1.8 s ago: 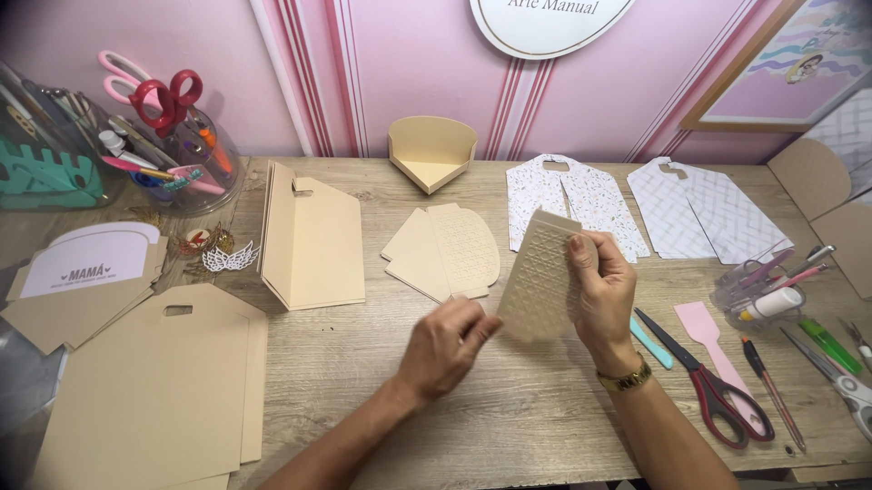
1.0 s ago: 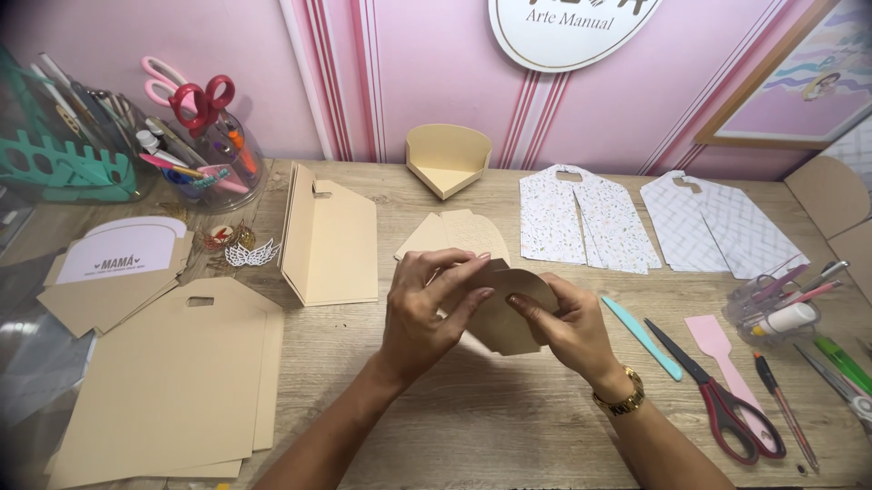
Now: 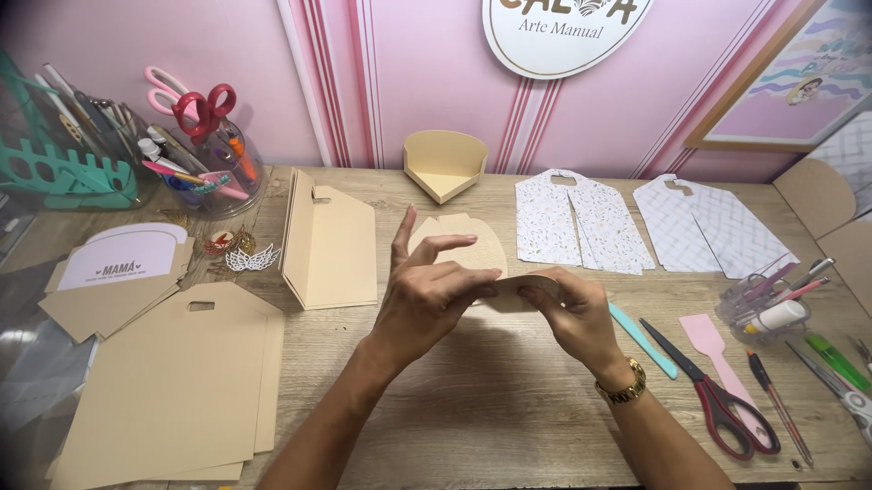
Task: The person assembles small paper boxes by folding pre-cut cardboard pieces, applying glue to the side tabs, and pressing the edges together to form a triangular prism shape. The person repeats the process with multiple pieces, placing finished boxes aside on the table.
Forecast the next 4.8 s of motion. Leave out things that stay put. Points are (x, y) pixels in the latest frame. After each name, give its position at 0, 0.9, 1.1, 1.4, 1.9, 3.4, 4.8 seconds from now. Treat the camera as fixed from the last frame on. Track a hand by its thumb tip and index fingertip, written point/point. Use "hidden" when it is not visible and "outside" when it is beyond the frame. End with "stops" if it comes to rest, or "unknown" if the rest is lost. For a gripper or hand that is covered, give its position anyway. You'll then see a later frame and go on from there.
beige embossed cardboard box piece: (512, 293) (531, 228) (530, 226) (522, 232) (528, 240) (522, 301) (515, 293)
left hand: (495, 289)/(496, 278) (493, 281)/(486, 266) (463, 257)/(470, 253) (472, 265)/(475, 273) (481, 272)/(467, 265) (502, 291)/(498, 294) (477, 291)/(468, 246)
right hand: (522, 289)/(516, 280) (555, 262)/(556, 265) (549, 260)/(558, 255) (536, 268)/(544, 261) (576, 253)/(579, 248) (523, 284)/(524, 277) (539, 282)/(553, 243)

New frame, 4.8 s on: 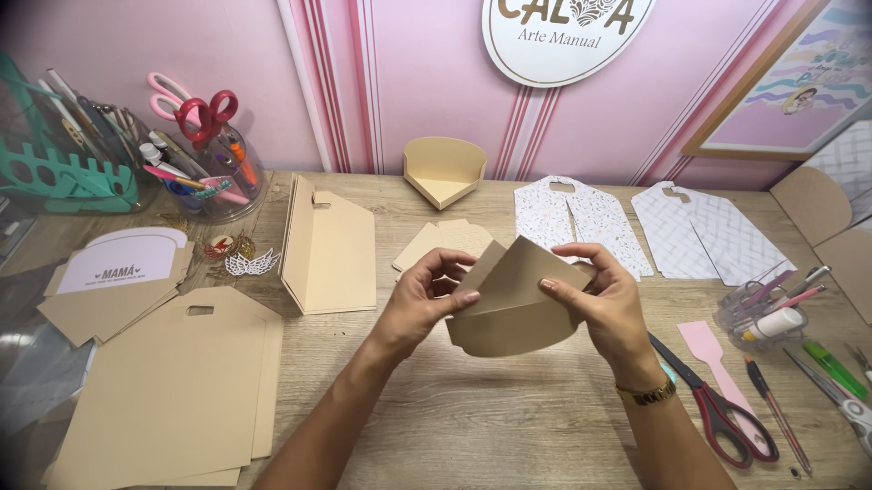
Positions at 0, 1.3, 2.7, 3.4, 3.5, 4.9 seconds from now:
beige embossed cardboard box piece: (515, 299) (501, 326) (500, 290) (496, 273) (500, 275) (496, 348)
left hand: (477, 297)/(469, 252) (487, 314)/(486, 284) (479, 288)/(474, 292) (459, 268)/(459, 243) (462, 272)/(464, 245) (437, 398)/(460, 354)
right hand: (540, 288)/(553, 250) (518, 310)/(522, 269) (530, 283)/(544, 286) (550, 277)/(548, 279) (552, 278)/(551, 282) (515, 430)/(481, 397)

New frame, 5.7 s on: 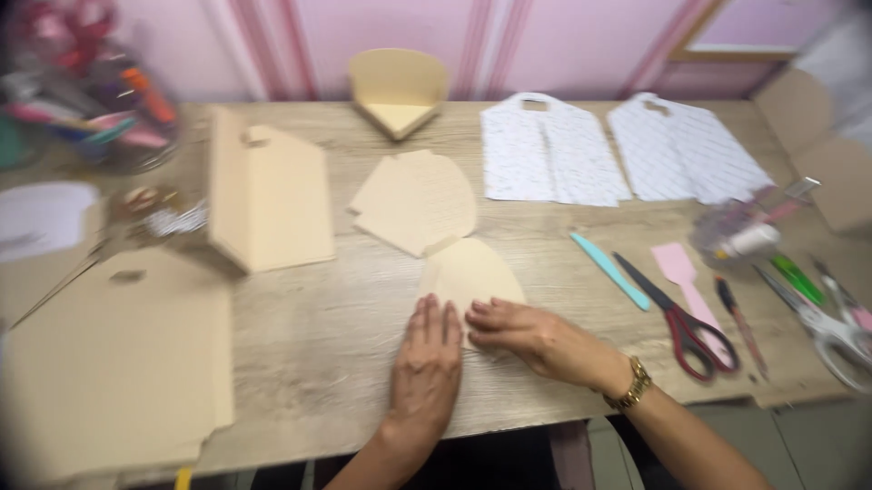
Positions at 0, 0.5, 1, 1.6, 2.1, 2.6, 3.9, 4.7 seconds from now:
beige embossed cardboard box piece: (473, 283) (474, 292) (467, 295) (462, 291) (461, 291) (461, 292) (469, 305) (472, 307)
white glue bottle with yellow tip: (748, 241) (752, 230) (555, 328) (500, 325) (500, 326) (495, 331) (435, 247) (438, 248)
left hand: (446, 340)/(449, 304) (474, 339)/(453, 301) (453, 332)/(447, 303) (453, 334)/(445, 309) (452, 336)/(444, 309) (454, 337)/(445, 310) (443, 342)/(446, 300) (446, 343)/(446, 301)
right hand: (501, 343)/(471, 325) (730, 226)/(760, 236) (564, 333)/(568, 311) (501, 335)/(508, 328) (498, 335)/(503, 325) (495, 340)/(496, 325) (424, 255)/(438, 248) (426, 260)/(435, 246)

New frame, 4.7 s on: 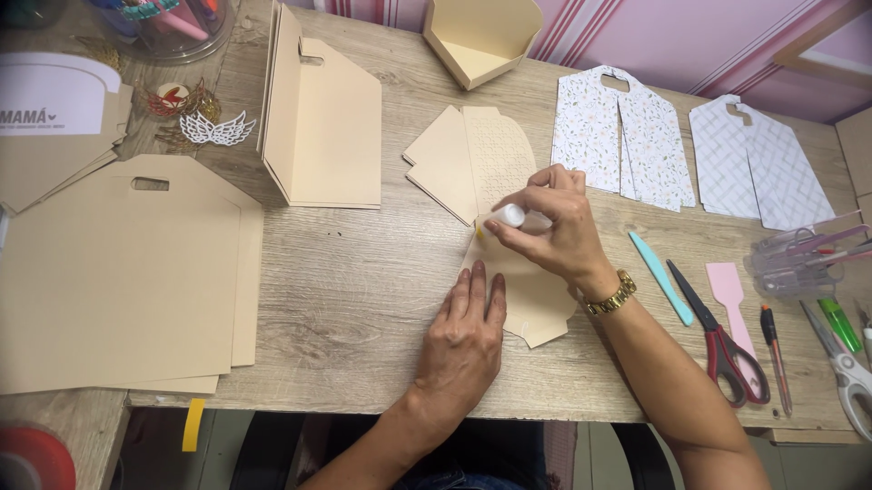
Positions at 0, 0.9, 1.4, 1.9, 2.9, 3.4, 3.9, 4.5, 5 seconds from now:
beige embossed cardboard box piece: (525, 287) (522, 274) (541, 241) (543, 194) (496, 225) stops
white glue bottle with yellow tip: (505, 218) outside (853, 280) stops
left hand: (487, 319)/(498, 275) (475, 321)/(508, 305) (491, 282)/(510, 279) (512, 245)/(528, 238) (495, 306)/(500, 288) (505, 302)/(504, 294) (504, 297)/(500, 292) (509, 300)/(502, 294) (513, 298)/(503, 289)
right hand: (489, 227)/(501, 214) (853, 259)/(870, 280) (634, 287)/(680, 208) (591, 204)/(587, 161) (517, 292)/(522, 293) (539, 293)/(536, 294) (535, 294)/(539, 304) (585, 319)/(573, 298) unknown

